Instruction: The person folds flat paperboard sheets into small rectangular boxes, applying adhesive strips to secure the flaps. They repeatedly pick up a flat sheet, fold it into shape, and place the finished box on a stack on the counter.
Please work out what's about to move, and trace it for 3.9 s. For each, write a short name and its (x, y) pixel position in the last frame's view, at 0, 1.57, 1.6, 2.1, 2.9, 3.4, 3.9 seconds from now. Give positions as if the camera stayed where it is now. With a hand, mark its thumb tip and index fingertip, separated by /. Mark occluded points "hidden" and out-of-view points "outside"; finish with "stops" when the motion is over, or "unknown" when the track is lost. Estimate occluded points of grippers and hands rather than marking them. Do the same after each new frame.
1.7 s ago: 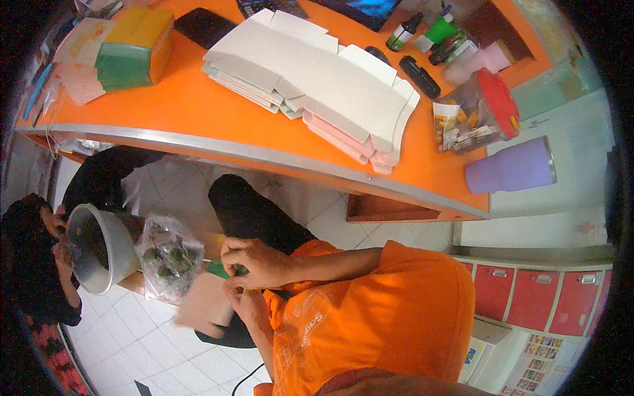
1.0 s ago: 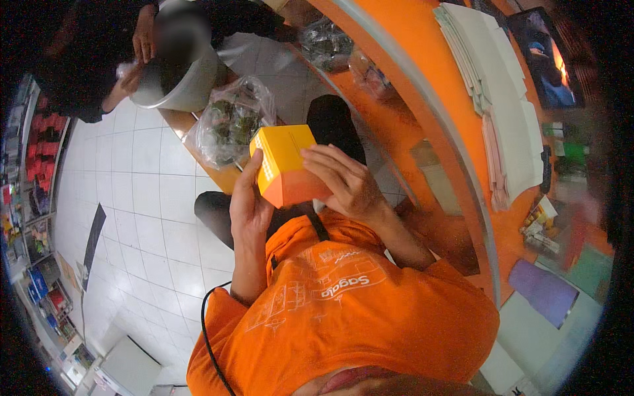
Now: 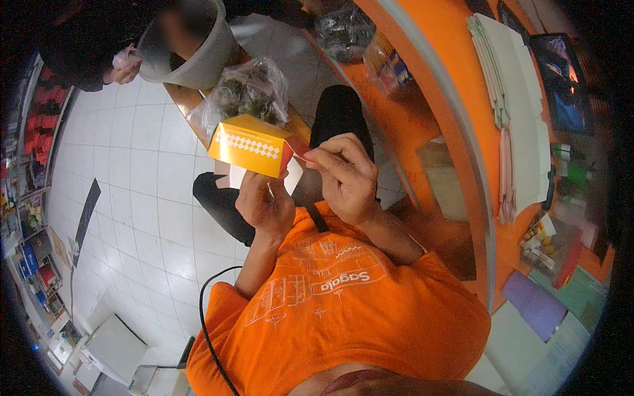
yellow, green and orange paperboard box: (254, 150) (270, 143) (270, 143) (267, 147) (263, 164) (258, 155) (264, 154)
left hand: (277, 168)/(274, 164) (276, 175)/(272, 165) (275, 175)/(271, 164) (278, 168)/(276, 153) (296, 164)/(272, 146) (288, 168)/(287, 164) (291, 173)/(288, 169)
right hand: (314, 162)/(312, 156) (298, 181)/(296, 170) (297, 183)/(294, 171) (296, 178)/(305, 161) (303, 149)/(305, 142) (311, 161)/(300, 148) (299, 166)/(297, 159)

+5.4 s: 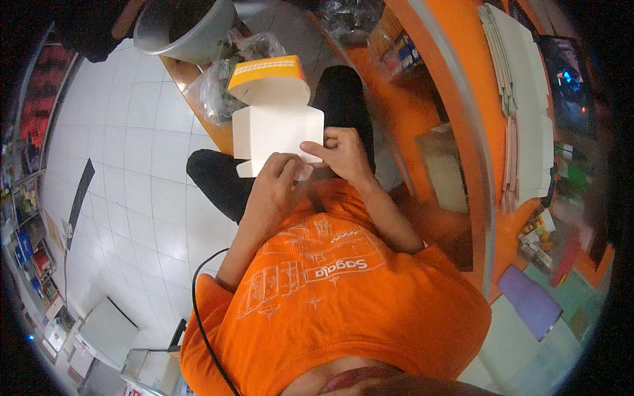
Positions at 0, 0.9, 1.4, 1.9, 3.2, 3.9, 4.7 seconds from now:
yellow, green and orange paperboard box: (277, 119) (272, 166) (270, 163) (276, 159) (261, 149) (289, 172) (281, 181)
left hand: (308, 187)/(304, 158) (299, 198)/(303, 203) (298, 196)/(299, 192) (299, 199)/(300, 191) (239, 143)/(238, 127) (286, 168)/(284, 160) (274, 168)/(277, 168)
right hand: (306, 145)/(308, 148) (309, 195)/(311, 189) (304, 194)/(305, 191) (298, 202)/(311, 192) (295, 161)/(289, 146) (315, 162)/(312, 155) (301, 184)/(294, 174)

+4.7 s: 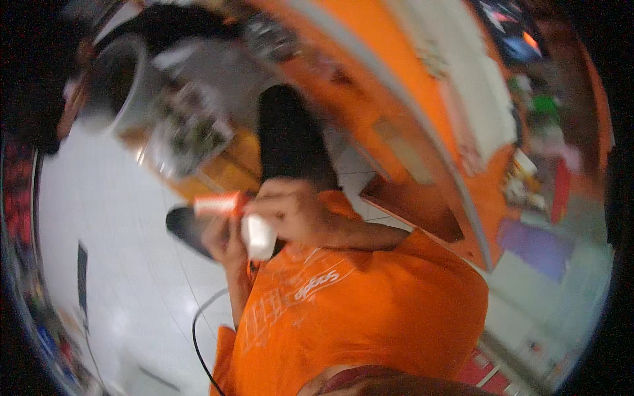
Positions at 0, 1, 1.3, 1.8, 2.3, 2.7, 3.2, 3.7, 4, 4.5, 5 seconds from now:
yellow, green and orange paperboard box: (243, 220) (253, 217) (257, 235) (258, 242) (246, 220) (254, 218) (273, 238) (251, 198) (277, 125) hidden outside
left hand: (235, 209)/(238, 207) (251, 241)/(245, 221) (211, 217)/(221, 202) (209, 207)/(208, 213) (201, 211)/(206, 199) (227, 216)/(199, 203) (254, 229)/(245, 220) (204, 193)/(198, 181) (230, 129)/(210, 91) (246, 89)/(178, 40) (281, 171)/(248, 132)
right hand: (260, 217)/(250, 210) (252, 191)/(239, 172) (259, 202)/(244, 189) (245, 197)/(242, 193) (257, 196)/(254, 188) (263, 199)/(258, 179) (281, 219)/(281, 204) (285, 205)/(263, 118) (312, 203)/(257, 127) unknown

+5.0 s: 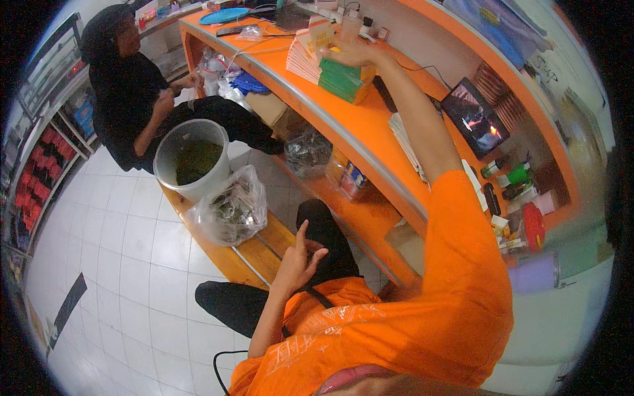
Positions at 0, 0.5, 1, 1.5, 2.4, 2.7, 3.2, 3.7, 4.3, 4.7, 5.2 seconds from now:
yellow, green and orange paperboard box: (342, 67) (340, 75) (335, 77) (333, 88) (334, 86) (318, 79) (345, 70) stops
yellow, green and orange paperboard box: (468, 176) (468, 176) (468, 176) (468, 176) (468, 176) (468, 176) (468, 176) (438, 165) (384, 158) (253, 239) (278, 213)
left hand: (325, 251)/(304, 221) (314, 155)/(300, 134) (317, 57)/(320, 45) (313, 73)/(316, 64) (315, 27)/(314, 11) (284, 109)/(289, 92) (358, 203)/(358, 193) (411, 161)/(411, 138) (226, 200)/(232, 165) (250, 251)/(245, 250) (260, 227)/(250, 221)
right hand: (318, 56)/(321, 45) (322, 67)/(321, 53) (323, 74)/(332, 55) (316, 85)/(324, 63) (322, 85)/(331, 69) (303, 83)/(311, 78) (404, 126)/(427, 134) (408, 131)/(414, 143) (338, 243)/(346, 227) (267, 299)/(265, 291) (298, 235)/(296, 221)

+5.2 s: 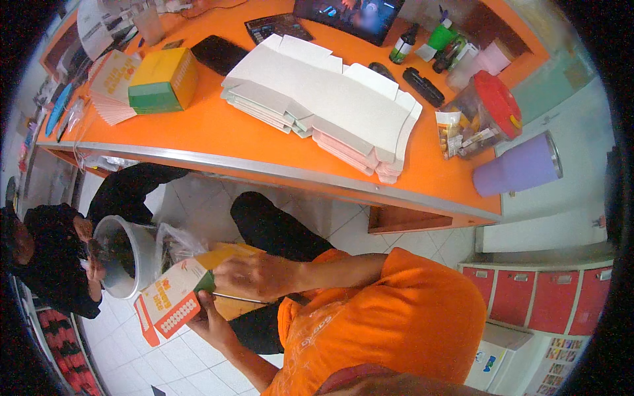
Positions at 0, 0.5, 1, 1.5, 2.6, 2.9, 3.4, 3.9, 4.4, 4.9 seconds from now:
yellow, green and orange paperboard box: (193, 287) (223, 287) (244, 292) (235, 291) (245, 273) (240, 269) (230, 263) (236, 328) (234, 288) (242, 260)
left hand: (199, 293)/(191, 289) (251, 272)/(241, 271) (267, 272)/(264, 271) (266, 280)/(257, 273) (281, 284)/(262, 272) (275, 282)/(265, 274) (273, 286)/(269, 285) (259, 297)/(262, 295) (270, 285)/(275, 283) (266, 268)/(268, 270)
right hand: (228, 286)/(215, 279) (260, 254)/(259, 253) (267, 262)/(265, 256) (268, 268)/(267, 265) (271, 270)/(266, 262) (268, 263)/(266, 255) (266, 260)/(263, 252) (267, 296)/(253, 291) (274, 281)/(270, 275) (271, 265)/(273, 261)

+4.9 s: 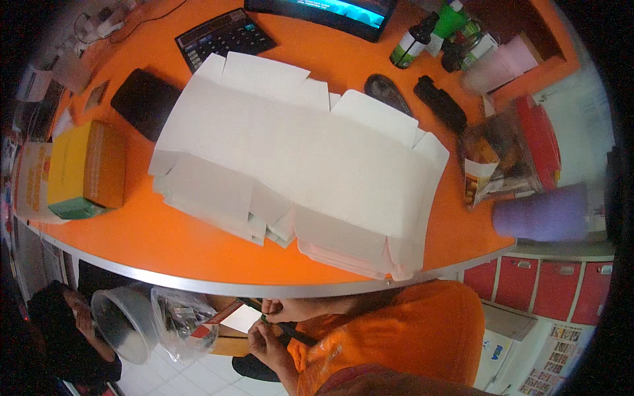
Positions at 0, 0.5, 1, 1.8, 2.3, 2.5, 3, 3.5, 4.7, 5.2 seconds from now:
yellow, green and orange paperboard box: (236, 315) (237, 316) (239, 323) (219, 325) (229, 343) (233, 347) (228, 353) (241, 366) stops
left hand: (261, 324)/(264, 322) (270, 322)/(271, 317) (270, 331)/(267, 326) (265, 337)/(245, 332) (231, 357)/(220, 348) (233, 360)/(230, 348) (236, 364)/(234, 363) (248, 365)/(239, 358) (247, 360)/(247, 360) (247, 360)/(243, 351)
right hand: (265, 322)/(267, 316) (272, 327)/(275, 320) (271, 329)/(276, 320) (253, 339)/(255, 320) (260, 342)/(241, 342) (256, 347)/(237, 346) (252, 360)/(240, 357) (257, 370)/(250, 364) (253, 360)/(249, 353) (260, 369)/(256, 362)

